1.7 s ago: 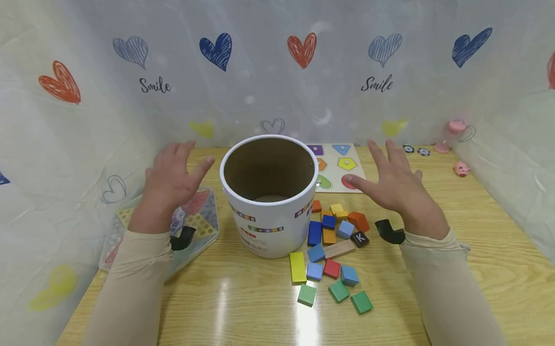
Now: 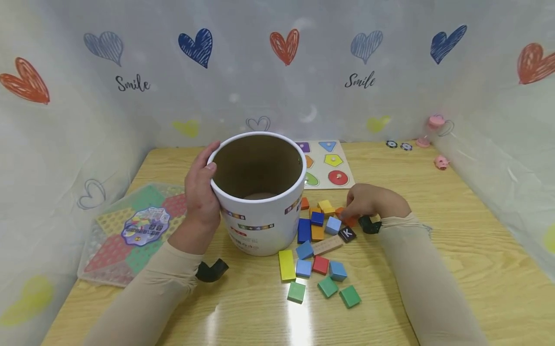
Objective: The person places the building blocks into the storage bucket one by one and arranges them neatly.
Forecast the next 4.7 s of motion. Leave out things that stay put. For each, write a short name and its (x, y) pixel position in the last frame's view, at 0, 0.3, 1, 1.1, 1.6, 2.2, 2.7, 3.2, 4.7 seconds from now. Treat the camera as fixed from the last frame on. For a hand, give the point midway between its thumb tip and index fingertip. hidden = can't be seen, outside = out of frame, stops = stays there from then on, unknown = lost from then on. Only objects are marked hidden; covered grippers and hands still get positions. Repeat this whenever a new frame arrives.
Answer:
orange triangular block: (346, 215) (346, 198) (295, 149) (277, 179) hidden hidden hidden hidden hidden
golden yellow block: (326, 207) (326, 207) (326, 207) (326, 207) (328, 207) (327, 204) (312, 144) hidden hidden
small pale yellow block: hidden hidden hidden hidden hidden hidden (329, 206) (329, 206) (307, 147)
right hand: (345, 215) (347, 198) (303, 144) (306, 143) (329, 200) (329, 203) (318, 150) (318, 156) (309, 150)

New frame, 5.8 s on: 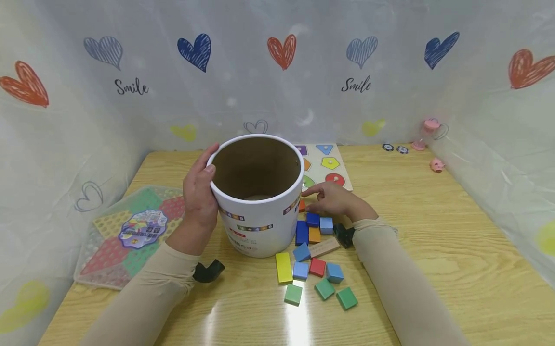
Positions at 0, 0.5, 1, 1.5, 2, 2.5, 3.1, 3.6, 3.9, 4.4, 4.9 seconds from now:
small orange cube: (302, 205) (300, 206) (319, 158) (279, 183) hidden hidden hidden hidden hidden hidden hidden
small dark blue cube: (313, 219) (313, 219) (313, 219) (313, 219) (313, 219) (309, 220) (328, 163) (290, 172) hidden hidden hidden
right hand: (301, 203) (299, 204) (320, 162) (298, 158) (314, 189) (305, 224) (319, 165) (288, 164) (300, 161) (327, 217) (322, 227)

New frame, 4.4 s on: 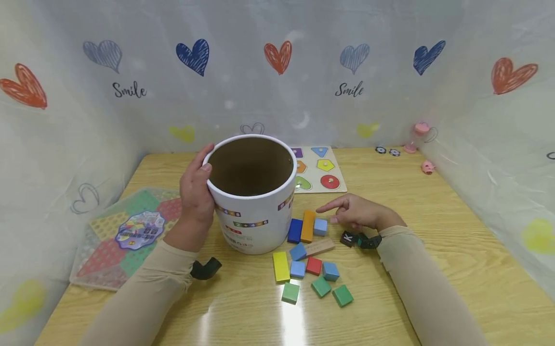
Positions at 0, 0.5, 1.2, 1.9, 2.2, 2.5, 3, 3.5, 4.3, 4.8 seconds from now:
pale blue cube: (321, 227) (322, 227) (309, 154) hidden hidden hidden hidden hidden hidden hidden
long orange block: (308, 226) (308, 226) (308, 226) (308, 226) (308, 226) (308, 226) (311, 227) (317, 207) (277, 176) hidden
right hand: (323, 216) (318, 227) (310, 153) (299, 159) (304, 191) (306, 218) (311, 218) (322, 201) (295, 165) (304, 166)

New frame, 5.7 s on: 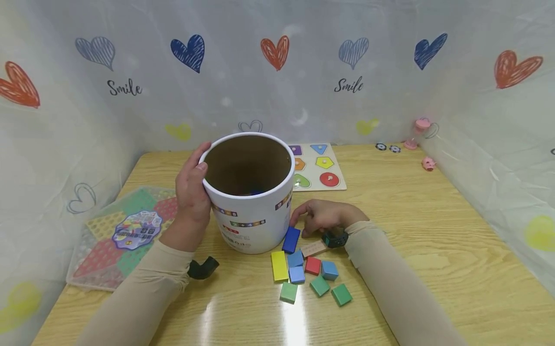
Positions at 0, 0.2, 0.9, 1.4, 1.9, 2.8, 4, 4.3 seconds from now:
long dark blue block: (291, 239) (289, 247) (286, 252) (290, 249) (306, 211) (302, 205) (307, 214) (311, 169)
natural wood plank block: (313, 248) (313, 248) (313, 248) (313, 248) (324, 221) (319, 232) stops
long yellow block: (279, 266) (277, 274) (274, 282) stops
medium blue square block: (295, 259) (297, 267) (298, 272) stops
light blue square block: (297, 275) (301, 282) (304, 291) stops
light green square block: (289, 293) (288, 301) (290, 305) stops
right hand: (295, 230) (294, 236) (289, 243) (293, 243) (310, 211) (306, 206) (310, 213) (313, 174)

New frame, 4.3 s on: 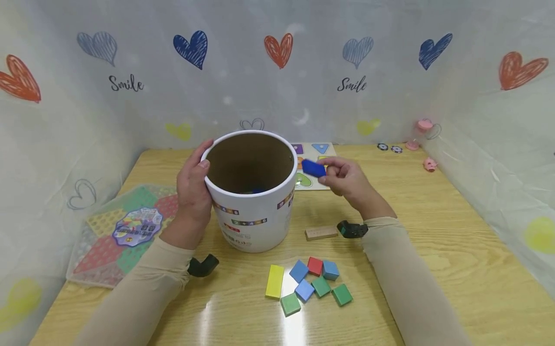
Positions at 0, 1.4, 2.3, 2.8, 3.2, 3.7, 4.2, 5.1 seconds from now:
black letter K block: hidden (355, 229) (345, 232) (335, 185) (290, 158) hidden hidden hidden
natural wood plank block: (321, 233) (321, 233) (321, 233) (321, 233) (321, 233) (321, 233) (326, 233) (324, 163)
right hand: (316, 173) (369, 223) (345, 234) (337, 189) (291, 162) (320, 198) (333, 232) (334, 167)

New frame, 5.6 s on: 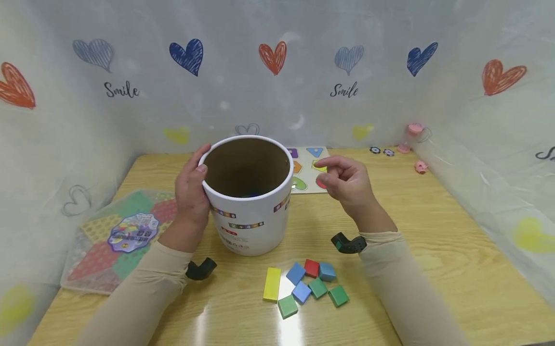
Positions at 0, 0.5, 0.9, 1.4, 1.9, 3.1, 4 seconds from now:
light blue triangular block: (327, 271) (327, 271) (329, 272) (333, 241) (284, 172) hidden hidden
red square block: (311, 268) (311, 268) (311, 268) (311, 268) (311, 268) (311, 268) (312, 245)
right hand: (316, 174) (333, 252) (325, 277) (332, 245) (283, 170) (308, 261) (310, 245)

